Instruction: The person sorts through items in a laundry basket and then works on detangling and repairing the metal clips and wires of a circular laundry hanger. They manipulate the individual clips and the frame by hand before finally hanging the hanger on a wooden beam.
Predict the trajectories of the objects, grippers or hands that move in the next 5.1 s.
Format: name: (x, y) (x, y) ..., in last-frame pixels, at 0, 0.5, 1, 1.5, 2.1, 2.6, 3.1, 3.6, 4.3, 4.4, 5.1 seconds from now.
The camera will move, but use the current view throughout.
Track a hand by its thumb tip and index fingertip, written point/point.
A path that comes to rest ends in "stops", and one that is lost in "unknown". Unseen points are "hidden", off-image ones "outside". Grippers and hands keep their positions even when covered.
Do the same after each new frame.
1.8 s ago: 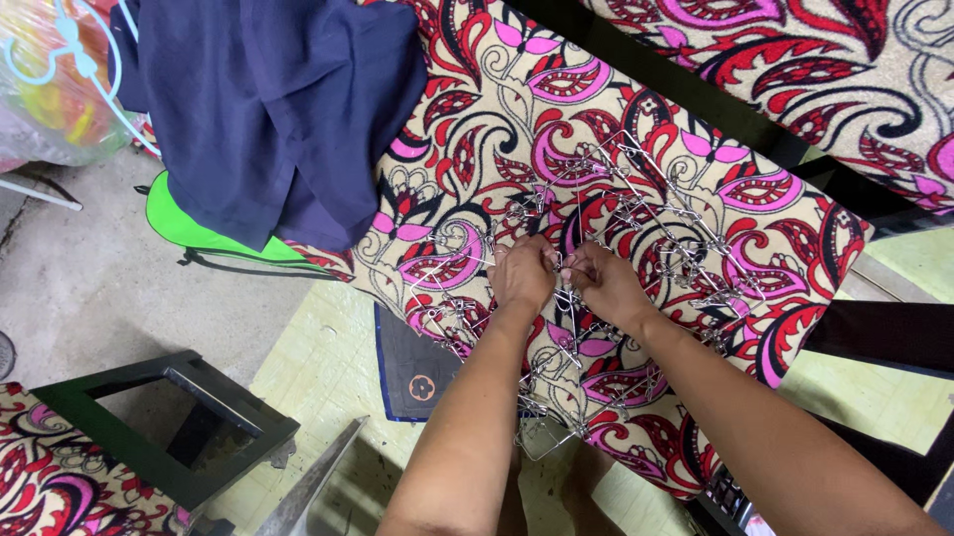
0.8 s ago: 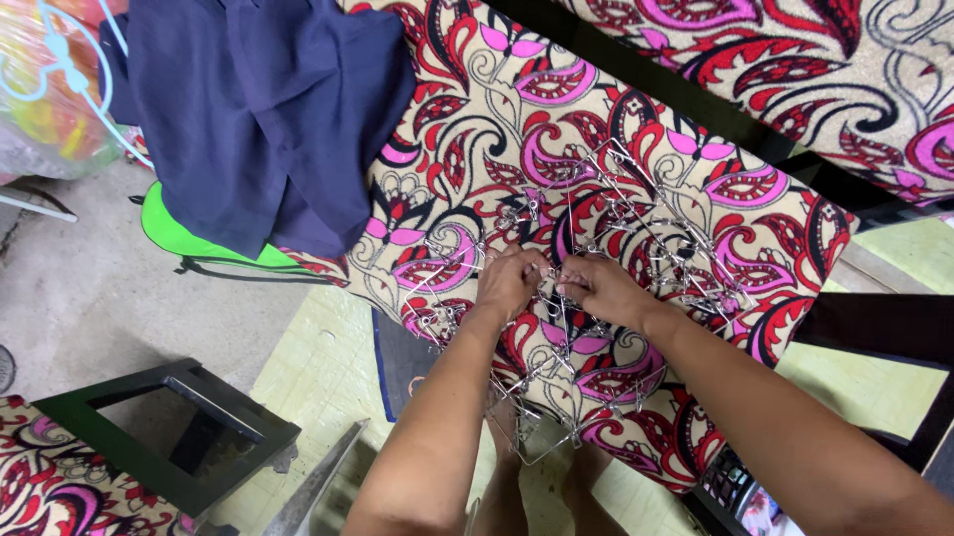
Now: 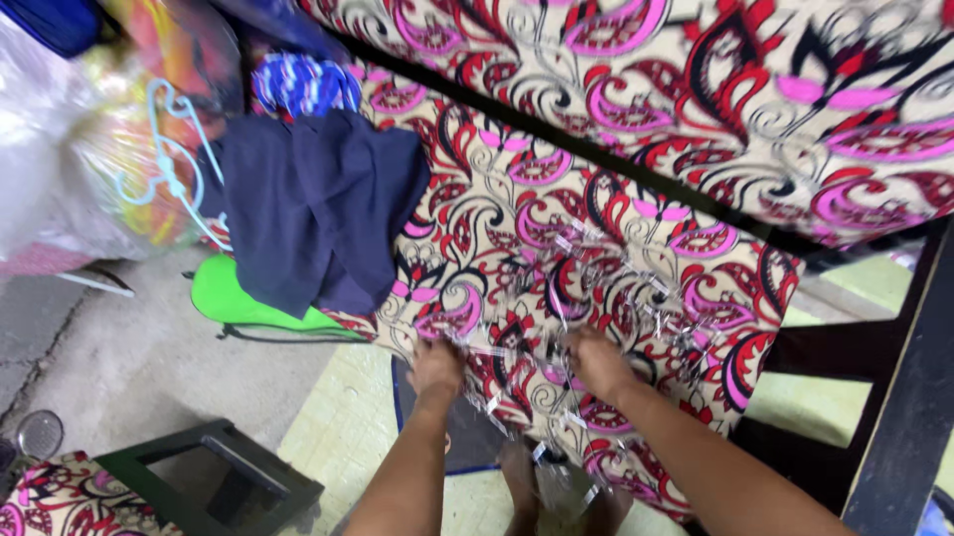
metal wire clip hanger: (559, 354) (561, 344) (591, 451) outside outside outside outside outside outside outside outside
left hand: (464, 356)/(445, 344) (480, 375)/(474, 362) outside outside/(379, 525) outside outside outside/(414, 514) outside/(366, 503) (292, 502)/(328, 451) (286, 515)/(322, 448) outside
right hand: (577, 362)/(565, 348) (604, 372)/(589, 338) (637, 461)/(578, 392) outside outside outside outside outside outside outside outside

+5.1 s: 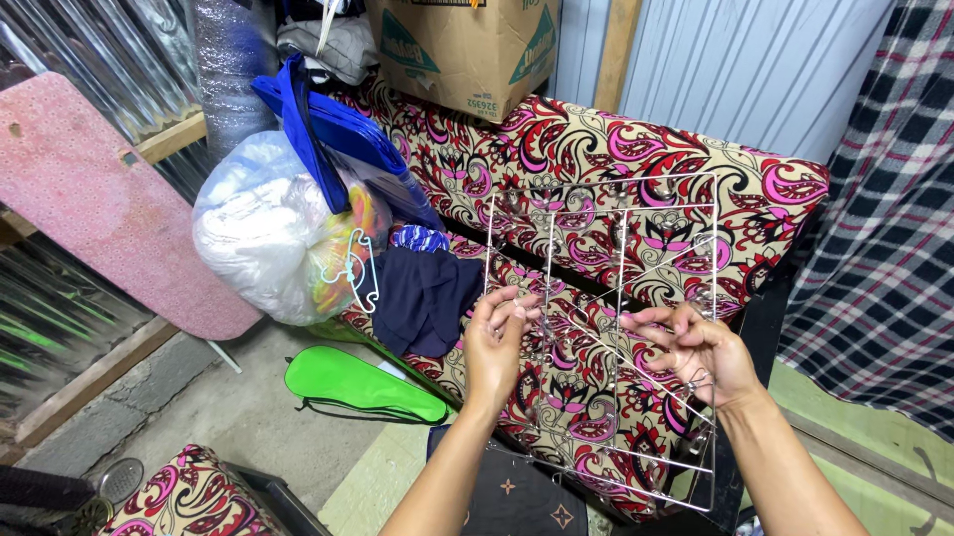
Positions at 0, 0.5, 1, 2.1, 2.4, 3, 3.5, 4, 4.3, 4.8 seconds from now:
metal wire clip hanger: (593, 335) (595, 318) (599, 297) (593, 303) (599, 295) (599, 298) (590, 300) (531, 343) (493, 351) (548, 275)
left hand: (519, 309)/(515, 290) (511, 303)/(514, 280) (522, 304)/(533, 283) (554, 322)/(557, 291) (543, 328)/(541, 305) (568, 336)/(550, 328) (577, 339)/(565, 345) (523, 256)/(518, 271) (504, 234)/(499, 249) (513, 174)/(507, 190)
right hand: (683, 336)/(682, 334) (706, 318)/(706, 327) (730, 294)/(730, 308) (704, 296)/(699, 300) (705, 292)/(702, 292) (697, 296)/(694, 302) (679, 302)/(678, 306) (629, 320)/(627, 318) (577, 307)/(565, 298) (485, 280)/(490, 270)

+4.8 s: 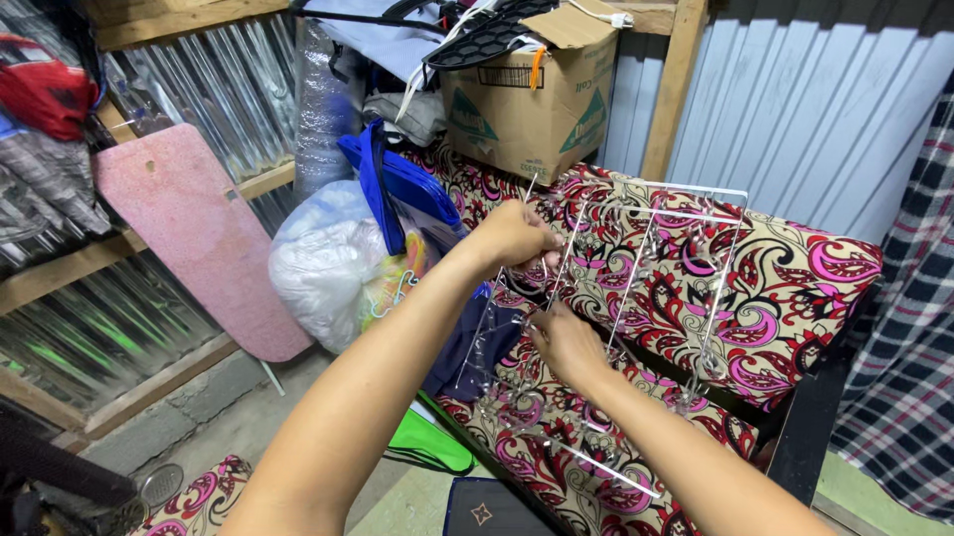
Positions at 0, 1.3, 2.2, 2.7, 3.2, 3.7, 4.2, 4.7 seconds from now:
metal wire clip hanger: (589, 335) (548, 353) (518, 387) (551, 401) (578, 401) (593, 409) (624, 409) (623, 395)
left hand: (560, 241)/(553, 254) (545, 221)/(541, 233) (539, 247)/(536, 266) (579, 283)/(574, 293) (570, 269)/(569, 274) (608, 308)/(607, 309) (588, 347)/(603, 308) (589, 384)/(587, 374)
right hand: (529, 335)/(535, 327) (535, 355)/(514, 357) (545, 365)/(509, 366) (552, 377)/(521, 388) (582, 387)/(558, 386) (582, 369)/(572, 388) (583, 416)/(607, 414) (585, 431)/(612, 413)

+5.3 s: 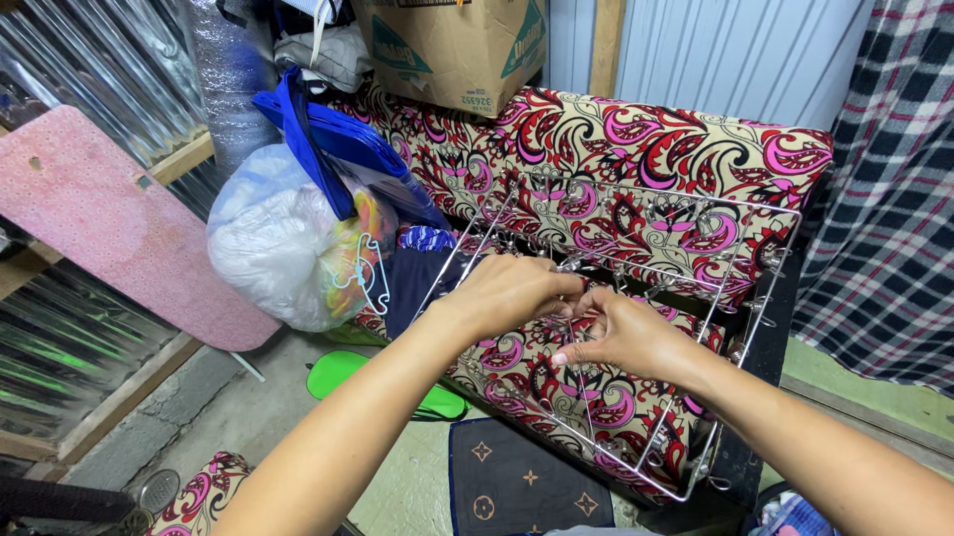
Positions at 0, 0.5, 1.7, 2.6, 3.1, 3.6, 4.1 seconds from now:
metal wire clip hanger: (604, 320) (560, 376) (594, 234) (655, 84) (636, 31) (648, 21) (655, 29)
left hand: (566, 315)/(570, 300) (533, 322)/(535, 312) (610, 37)/(604, 75) outside outside outside outside
right hand: (560, 363)/(581, 329) (568, 310)/(563, 343) (621, 136)/(610, 139) outside outside outside outside

